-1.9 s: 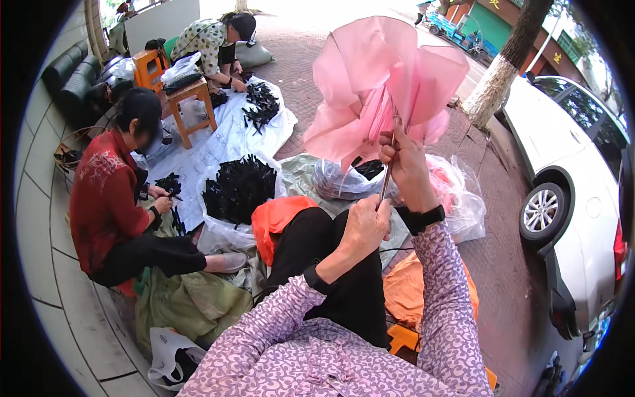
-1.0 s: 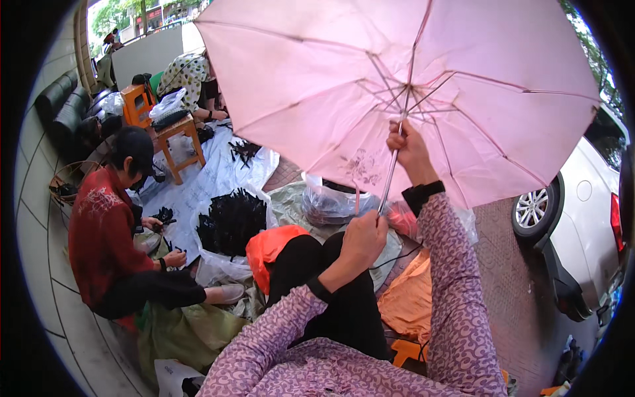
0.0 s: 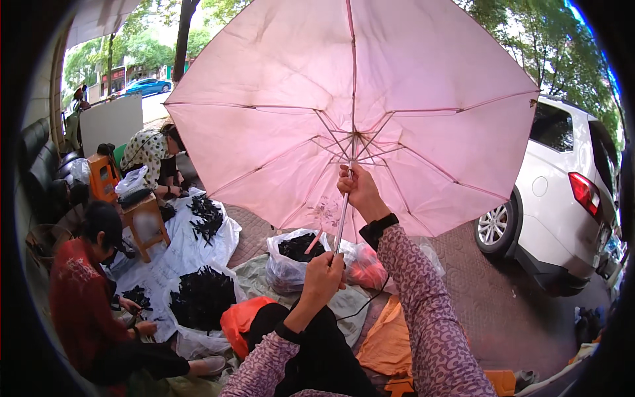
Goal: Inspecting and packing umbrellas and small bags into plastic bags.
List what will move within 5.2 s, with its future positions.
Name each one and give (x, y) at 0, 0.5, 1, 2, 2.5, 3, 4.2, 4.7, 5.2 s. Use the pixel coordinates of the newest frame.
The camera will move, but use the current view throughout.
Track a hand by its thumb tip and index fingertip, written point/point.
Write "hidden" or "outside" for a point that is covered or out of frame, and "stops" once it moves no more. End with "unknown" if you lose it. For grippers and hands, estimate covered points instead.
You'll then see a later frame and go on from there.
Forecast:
pink folding umbrella: (354, 131) (336, 135) (307, 166) (299, 201) (289, 247) (250, 245) (284, 279) (275, 292) (318, 242)
left hand: (340, 255)/(341, 271) (338, 250)/(343, 265) (323, 257)/(330, 269) (316, 287)/(321, 282) (300, 278)/(303, 288) (252, 291)/(242, 273) (266, 304)/(266, 288) (248, 297)/(242, 283) (282, 277)/(284, 254)
right hand: (353, 161)/(343, 167) (344, 168)/(337, 176) (324, 187)/(317, 196) (311, 205)/(312, 216) (288, 248)/(295, 259) (269, 305)/(260, 284) (289, 298)/(284, 282) (280, 328)/(273, 311) (319, 266)/(319, 239)

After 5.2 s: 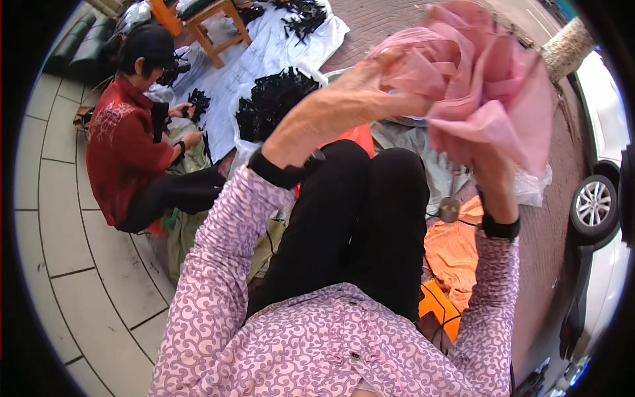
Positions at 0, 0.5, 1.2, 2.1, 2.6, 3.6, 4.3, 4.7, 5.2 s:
pink folding umbrella: (474, 89) (332, 73) (228, 175) (261, 141) (271, 141) (258, 147) (252, 148) (247, 150) (247, 150)
red-orange plastic bag: (355, 137) (355, 137) (265, 162) (269, 149) (277, 151) (281, 154) (290, 155) (311, 151) (314, 155)
left hand: (391, 119)/(407, 81) (302, 180)/(294, 156) (277, 150)/(284, 144) (252, 137)/(260, 125) (248, 130)/(258, 118) (252, 148)/(257, 131) (255, 152)/(261, 135) stops
right hand: (461, 133)/(472, 83) (453, 121)/(452, 92) (340, 158)/(310, 131) (317, 154)/(315, 142) (353, 160)/(354, 150) (365, 156)/(362, 153) (382, 165)/(364, 154) (381, 164)/(366, 149) (377, 174)/(370, 163)

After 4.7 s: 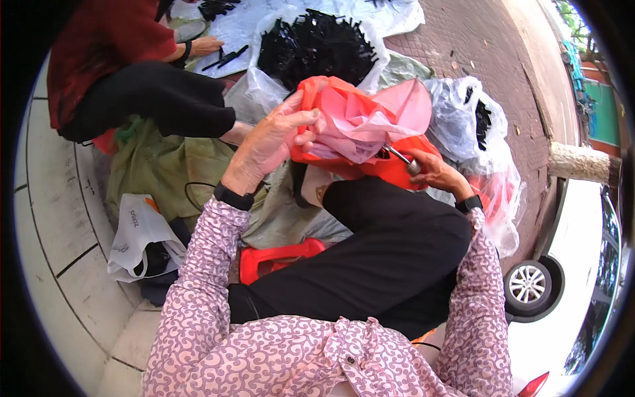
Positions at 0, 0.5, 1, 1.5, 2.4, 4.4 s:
red-orange plastic bag: (355, 131) (352, 135) (349, 133) (345, 136) (360, 133) (338, 136)
left hand: (317, 113)/(325, 89) (315, 113)/(325, 91) (310, 114)/(320, 93) (305, 112)/(315, 92) (312, 106)/(327, 88) (215, 290)/(214, 290)
right hand: (413, 183)/(404, 158) (404, 190)/(400, 174) (399, 198)/(395, 183) (404, 196)/(398, 190) (401, 191)/(402, 169) (332, 184)/(338, 181)

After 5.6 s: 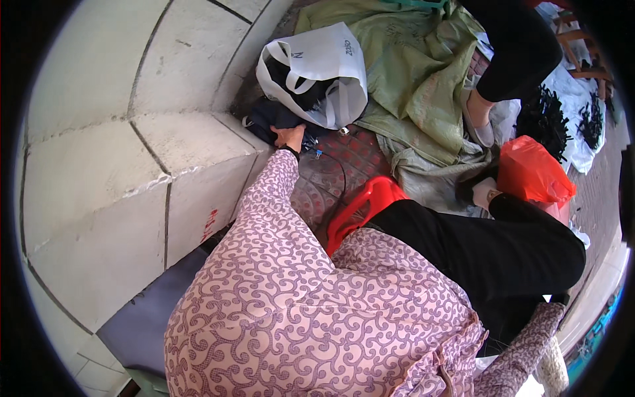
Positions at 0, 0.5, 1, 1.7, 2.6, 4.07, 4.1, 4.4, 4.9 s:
navy folding umbrella: (283, 121) (294, 131) (328, 203) (606, 271) (610, 244) (605, 234) (604, 233) (608, 217) (604, 206)
left hand: (304, 125)/(268, 127) (286, 132)/(274, 129) (281, 181)/(290, 178) (536, 209)/(537, 143) (573, 215)/(565, 209) (583, 183)/(579, 184) (583, 182)/(580, 183) (583, 149)/(577, 146) (586, 151)/(579, 151)
right hand: (479, 195)/(481, 198) (473, 195)/(474, 196) (572, 209)/(571, 198) (597, 231)/(593, 205) (609, 243)/(609, 238) (603, 219)/(594, 202) (602, 217)/(592, 202) (606, 246)/(606, 241) (607, 255)/(607, 245)

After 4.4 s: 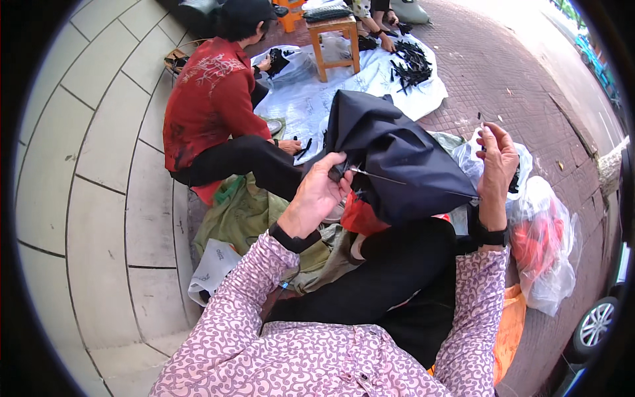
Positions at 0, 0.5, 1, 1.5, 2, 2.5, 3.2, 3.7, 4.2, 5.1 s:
navy folding umbrella: (392, 159) (390, 147) (428, 142) (409, 134) (430, 141) (424, 152) (404, 142) (393, 145) (374, 128) (389, 125)
left hand: (341, 155)/(342, 157) (357, 142)/(359, 147) (397, 152)/(396, 157) (422, 187)/(416, 197) (424, 187)/(419, 192) (398, 178)/(407, 185) (396, 169)/(403, 169) (413, 162)/(420, 168) (408, 174)/(425, 178) (403, 146)/(405, 147)
right hand: (486, 128)/(486, 124) (467, 152)/(456, 147) (421, 163)/(422, 165) (418, 153)/(417, 145) (439, 146)/(440, 137) (419, 160)/(419, 149) (406, 180)/(417, 177) (428, 163)/(421, 169) (450, 161)/(433, 163) (444, 163)/(426, 164)

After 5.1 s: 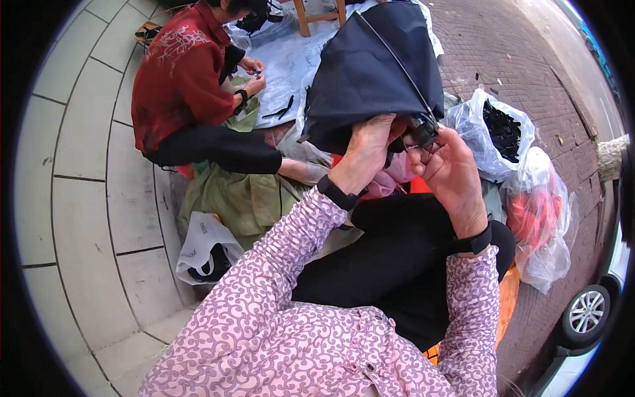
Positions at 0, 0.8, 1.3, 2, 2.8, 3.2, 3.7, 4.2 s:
navy folding umbrella: (375, 79) (391, 75) (378, 85) (371, 92) (375, 94) (379, 94) (387, 96) (396, 94)
left hand: (393, 104)/(395, 105) (406, 105)/(401, 95) (414, 118)/(404, 105) (409, 119)/(406, 114) (408, 126)/(403, 121) (403, 122)/(401, 120) (404, 119)/(398, 110) (416, 128)/(423, 132)
right hand: (442, 126)/(420, 126) (436, 127)/(414, 129) (423, 133)/(413, 139) (424, 135)/(420, 143) (415, 138)/(410, 147) (411, 135)/(409, 142) (421, 131)/(417, 140) (426, 133)/(423, 144)

